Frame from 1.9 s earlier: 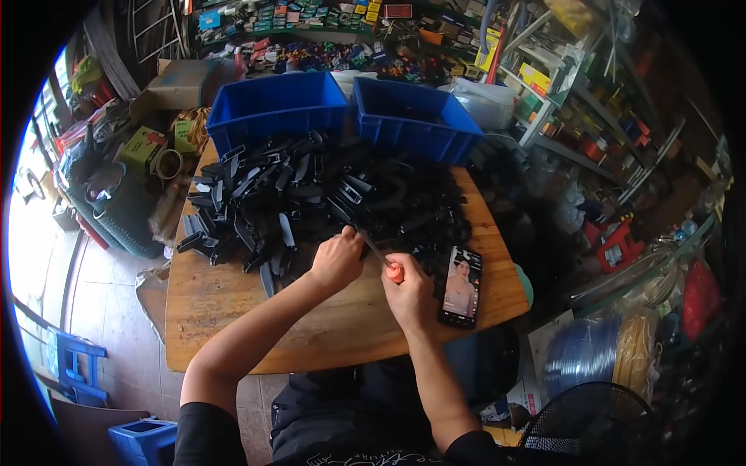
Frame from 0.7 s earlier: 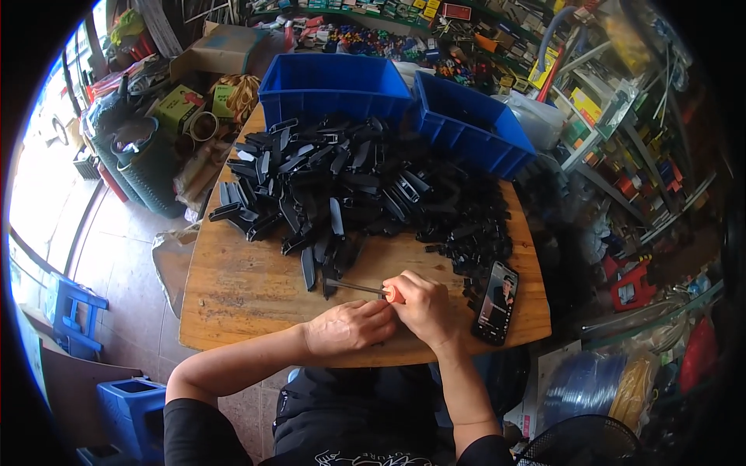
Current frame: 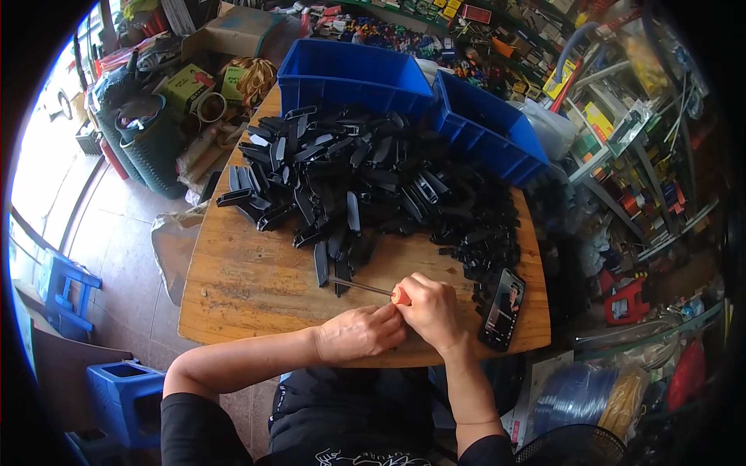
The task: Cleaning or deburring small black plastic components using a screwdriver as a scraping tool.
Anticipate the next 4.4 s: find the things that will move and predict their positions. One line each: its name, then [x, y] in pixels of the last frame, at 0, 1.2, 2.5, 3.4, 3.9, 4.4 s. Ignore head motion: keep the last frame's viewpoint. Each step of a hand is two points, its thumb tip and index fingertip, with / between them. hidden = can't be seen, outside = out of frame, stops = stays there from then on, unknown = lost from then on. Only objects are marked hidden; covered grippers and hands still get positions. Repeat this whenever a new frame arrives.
orange-handled screwdriver: [389, 294] [454, 255] [400, 313] [472, 244] [430, 237] [423, 255]
black plastic shell: [362, 250] [362, 250] [362, 250] [362, 250] [378, 248] [390, 297]
left hand: [381, 340]/[393, 329] [385, 338]/[402, 321] [388, 346]/[391, 333] [388, 336]/[407, 319] [366, 254]/[376, 237] [372, 301]/[392, 288]
right hand: [401, 295]/[404, 293] [418, 251]/[416, 263] [406, 300]/[406, 294] [462, 246]/[465, 250] [431, 247]/[437, 247] [427, 260]/[435, 258]

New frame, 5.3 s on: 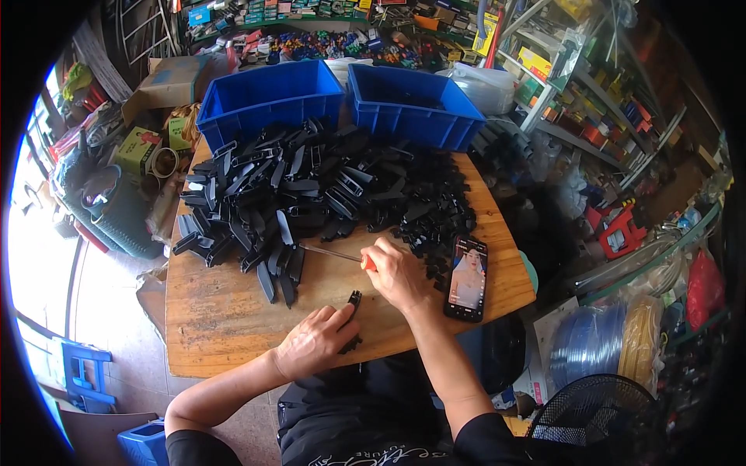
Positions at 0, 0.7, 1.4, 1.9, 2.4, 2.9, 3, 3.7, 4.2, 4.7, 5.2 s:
orange-handled screwdriver: [360, 260] [351, 293] [417, 241] [424, 233] [392, 256] [362, 268] [364, 268] [382, 253] [371, 276] [350, 313] [391, 247]
black plastic shell: [352, 315] [355, 316] [351, 307] [356, 305] [349, 190] hidden hidden hidden hidden hidden hidden
black plastic shell: hidden hidden hidden hidden hidden [378, 194] [375, 191] [344, 312] [354, 309] stops
left hand: [339, 346]/[354, 324] [355, 341]/[364, 320] [353, 342]/[364, 320] [351, 323]/[368, 309] [347, 159]/[351, 157] [371, 207]/[384, 190] [363, 205]/[380, 182] [342, 336]/[355, 312] [349, 342]/[364, 318] [352, 351]/[352, 335] [354, 345]/[363, 322]
right hand: [366, 265]/[367, 260] [360, 294]/[363, 292] [371, 236]/[371, 244] [422, 240]/[429, 240] [397, 264]/[400, 260] [372, 271]/[371, 260] [375, 273]/[374, 265] [386, 264]/[388, 259] [365, 283]/[367, 275] [359, 307]/[357, 301] [357, 254]/[361, 264]

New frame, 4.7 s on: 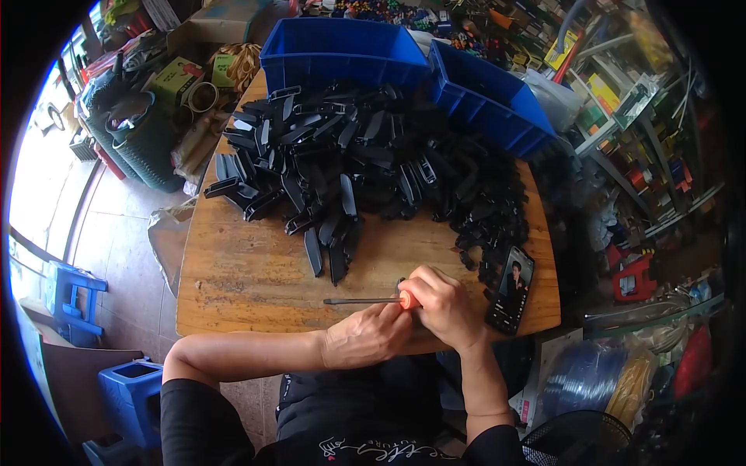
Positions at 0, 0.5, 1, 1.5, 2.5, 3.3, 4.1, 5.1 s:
orange-handled screwdriver: [396, 301] [464, 245] [470, 248] [440, 260] [427, 273] [456, 269] [425, 274] [454, 244]
black plastic shell: [401, 303] [403, 300] [368, 251] hidden hidden hidden hidden hidden
black plastic shell: hidden hidden hidden hidden [370, 257] [402, 293] [399, 294] hidden
left hand: [388, 340]/[391, 323] [390, 334]/[405, 312] [361, 265]/[369, 246] [332, 240]/[342, 226] [384, 269]/[390, 257] [395, 324]/[407, 314] [394, 335]/[397, 322] [352, 254]/[362, 240]
right hand: [407, 296]/[407, 290] [429, 244]/[427, 255] [465, 256]/[473, 258] [431, 269]/[434, 261] [423, 284]/[429, 276] [436, 277]/[439, 270] [408, 274]/[417, 270] [453, 253]/[460, 253]

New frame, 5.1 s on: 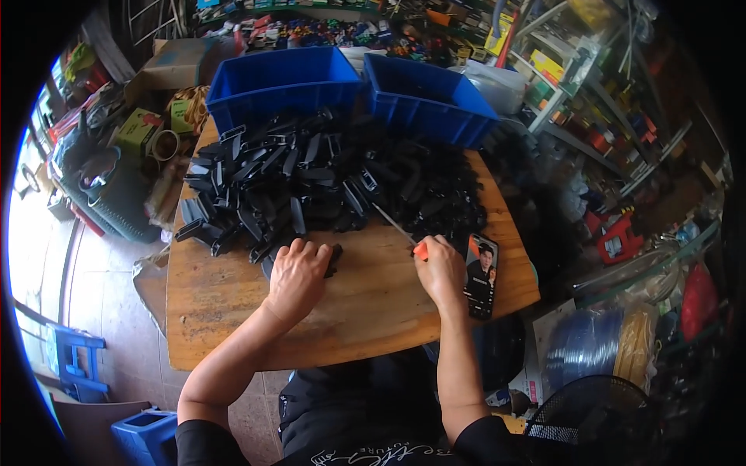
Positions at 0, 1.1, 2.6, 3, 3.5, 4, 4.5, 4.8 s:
orange-handled screwdriver: [415, 243] [366, 281] [412, 256] [397, 279] [405, 276] [388, 277] [380, 276] [373, 278]
black plastic shell: [332, 259] [368, 302] hidden hidden hidden hidden hidden hidden
black plastic shell: [305, 281] [305, 281] [307, 298] [316, 309] [363, 294] [347, 301] [355, 301] [357, 301]
left hand: [318, 270]/[324, 255] [366, 327]/[370, 311] [299, 306]/[315, 289] [308, 308]/[323, 298] [365, 321]/[380, 312] [342, 339]/[358, 319] [351, 333]/[366, 323] [352, 335]/[367, 325]
right hand: [416, 252]/[423, 251] [374, 283]/[371, 273] [414, 267]/[419, 260] [396, 286]/[400, 276] [402, 283]/[405, 274] [383, 283]/[387, 275] [377, 279]/[378, 273] [367, 280]/[370, 274]

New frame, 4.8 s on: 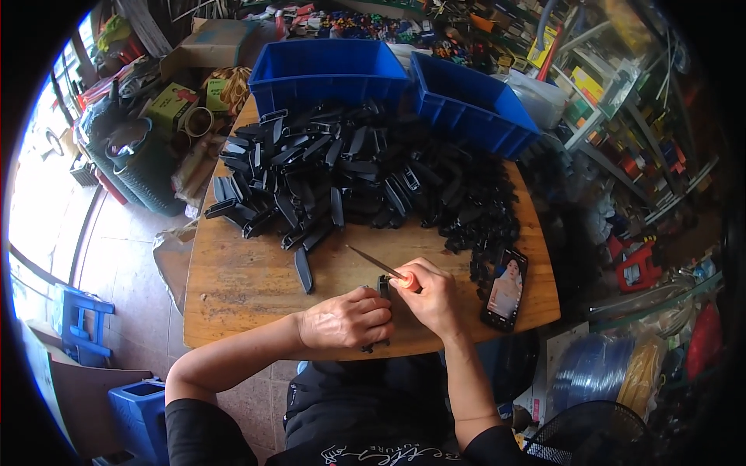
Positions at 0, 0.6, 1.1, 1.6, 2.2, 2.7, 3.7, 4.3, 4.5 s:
orange-handled screwdriver: [402, 277] [389, 286] [380, 296] [464, 252] [473, 241] [434, 249] [411, 268] stops
black plastic shell: [384, 298] [384, 307] [387, 303] [391, 300] [391, 301] [367, 279] hidden hidden hidden
left hand: [374, 332]/[391, 324] [381, 337]/[386, 327] [380, 343]/[390, 331] [377, 343]/[395, 328] [374, 333]/[401, 317] [381, 296]/[384, 273] outside outside outside
right hand: [396, 278]/[400, 273] [400, 289]/[397, 282] [396, 293]/[395, 291] [417, 258]/[423, 262] [463, 246]/[468, 240] [436, 253]/[443, 252] [418, 269]/[419, 260] stops

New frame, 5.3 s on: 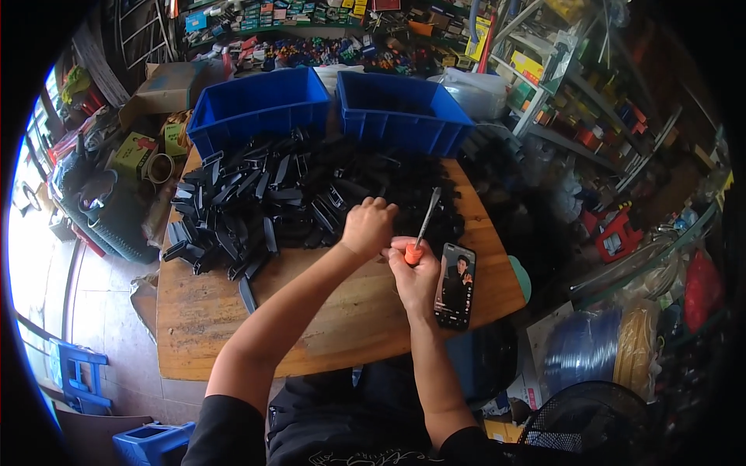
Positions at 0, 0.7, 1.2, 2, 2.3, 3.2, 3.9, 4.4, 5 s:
orange-handled screwdriver: [417, 243] [372, 246] [365, 260] [364, 283] [351, 293] [359, 249] [368, 255] [361, 261] [357, 270]
black plastic shell: hidden [307, 256] [307, 256] [307, 256] [307, 256] [307, 256] [310, 258] [334, 307] [336, 313]
left hand: [389, 226]/[390, 215] [335, 332]/[336, 321] [334, 344]/[345, 324] [339, 349]/[348, 330] [340, 350]/[348, 329] [340, 348]/[349, 327] [311, 271]/[308, 249] [333, 327]/[335, 309] [333, 346]/[349, 323]
right hand: [393, 249]/[395, 244] [373, 251]/[378, 249] [367, 267]/[375, 266] [354, 292]/[356, 282] [347, 295]/[345, 287] [333, 246]/[340, 261] [372, 263]/[376, 260] [365, 263]/[364, 255] [351, 273]/[357, 266]

